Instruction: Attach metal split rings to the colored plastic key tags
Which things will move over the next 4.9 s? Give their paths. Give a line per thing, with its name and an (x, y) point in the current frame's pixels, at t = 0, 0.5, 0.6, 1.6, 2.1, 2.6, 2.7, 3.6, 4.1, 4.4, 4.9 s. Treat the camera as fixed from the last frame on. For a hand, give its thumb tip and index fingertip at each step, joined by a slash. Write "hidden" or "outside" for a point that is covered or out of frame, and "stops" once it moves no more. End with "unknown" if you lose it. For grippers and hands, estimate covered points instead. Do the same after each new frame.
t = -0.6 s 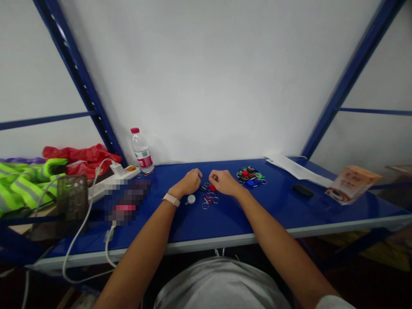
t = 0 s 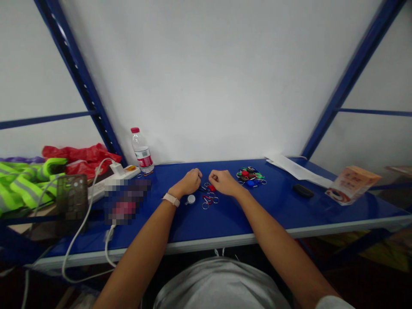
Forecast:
left hand: (198, 178)/(202, 178) (198, 178)/(202, 178) (198, 178)/(202, 178) (198, 178)/(202, 178) (200, 177)/(203, 178) (203, 177)/(203, 180) (203, 177)/(203, 180) (200, 178)/(205, 175) (207, 177)/(206, 172) (208, 175)/(209, 170) (207, 173)/(204, 169)

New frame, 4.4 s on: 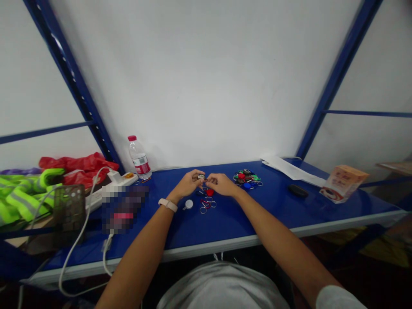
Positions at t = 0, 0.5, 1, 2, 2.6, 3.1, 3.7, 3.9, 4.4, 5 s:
black key tag with metal ring: (200, 178) (197, 175) (201, 181) (192, 175) (193, 175) (193, 175) stops
left hand: (205, 180)/(205, 175) (203, 177)/(201, 174) (207, 182)/(206, 181) (196, 174)/(197, 176) (198, 174)/(198, 175) (195, 178)/(198, 172) stops
right hand: (207, 184)/(206, 183) (211, 177)/(211, 181) (213, 177)/(213, 180) (199, 194)/(203, 191) (200, 194)/(203, 192) (207, 193)/(207, 193) (212, 194)/(210, 193) (210, 195)/(208, 194) (213, 193)/(212, 192) (222, 198)/(222, 195)

